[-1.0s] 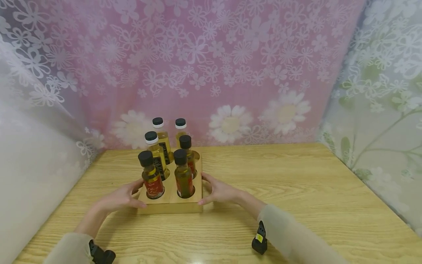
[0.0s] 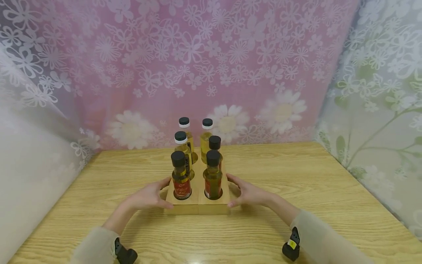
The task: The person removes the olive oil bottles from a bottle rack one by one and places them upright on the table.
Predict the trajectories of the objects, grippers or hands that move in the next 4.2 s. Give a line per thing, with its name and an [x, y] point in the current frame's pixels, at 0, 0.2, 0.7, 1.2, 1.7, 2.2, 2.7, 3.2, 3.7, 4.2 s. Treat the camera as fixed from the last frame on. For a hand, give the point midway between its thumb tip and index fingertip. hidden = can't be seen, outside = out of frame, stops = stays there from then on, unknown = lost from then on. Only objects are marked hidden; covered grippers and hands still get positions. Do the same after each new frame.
wooden bottle rack: [198, 184] [205, 184] [213, 184] stops
olive oil bottle with red label: [213, 177] [220, 177] [229, 178] stops
olive oil bottle with red label: [216, 153] [222, 149] [228, 149] stops
pale oil bottle with white neck: [206, 142] [212, 142] [219, 142] stops
olive oil bottle with red label: [181, 177] [187, 177] [197, 178] stops
pale oil bottle with white neck: [183, 152] [189, 150] [196, 150] stops
pale oil bottle with white neck: [187, 136] [191, 134] [198, 134] stops
left hand: [179, 189] [184, 190] [192, 191] [192, 191] [192, 191] [193, 190] [194, 189] [194, 186] [194, 189] [193, 190]

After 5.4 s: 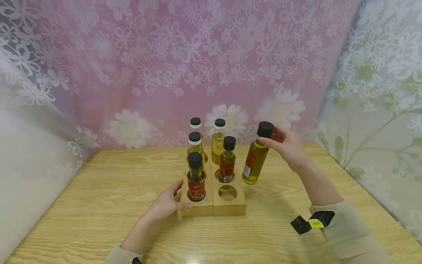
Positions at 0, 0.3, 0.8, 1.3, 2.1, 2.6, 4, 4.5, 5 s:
olive oil bottle with red label: [256, 155] [272, 152] [283, 152] [282, 150] stops
right hand: [264, 134] [280, 132] [289, 133] [288, 132] [288, 132] [296, 135] [267, 137] [247, 147] [234, 156]

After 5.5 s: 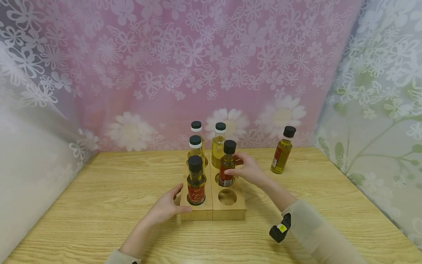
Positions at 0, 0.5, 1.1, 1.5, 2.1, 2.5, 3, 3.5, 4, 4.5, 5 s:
olive oil bottle with red label: [228, 165] [227, 165] [231, 161] [237, 155] [257, 155] [273, 158] [290, 163] [296, 164] stops
right hand: [231, 164] [230, 164] [235, 155] [242, 149] [262, 151] [277, 153] [294, 156] [300, 157] [300, 155] [300, 157] [307, 162]

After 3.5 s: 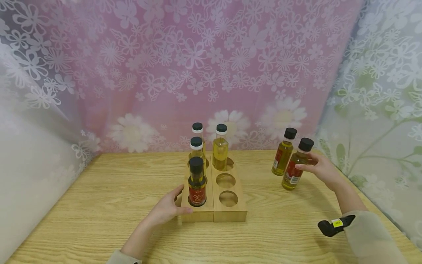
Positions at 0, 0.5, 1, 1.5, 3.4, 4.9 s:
right hand: [301, 158] [301, 157] [301, 158] [308, 164] [254, 143] [223, 144]

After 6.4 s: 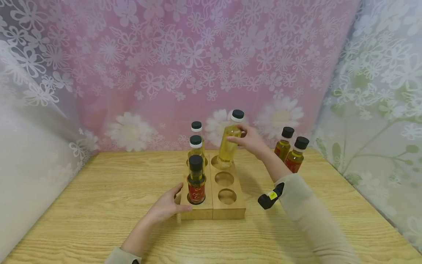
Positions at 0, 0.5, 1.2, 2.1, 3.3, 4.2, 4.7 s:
pale oil bottle with white neck: [231, 139] [244, 138] [268, 148] [298, 167] [313, 180] stops
right hand: [233, 133] [249, 130] [274, 139] [306, 156] [320, 170] [337, 173] [324, 167]

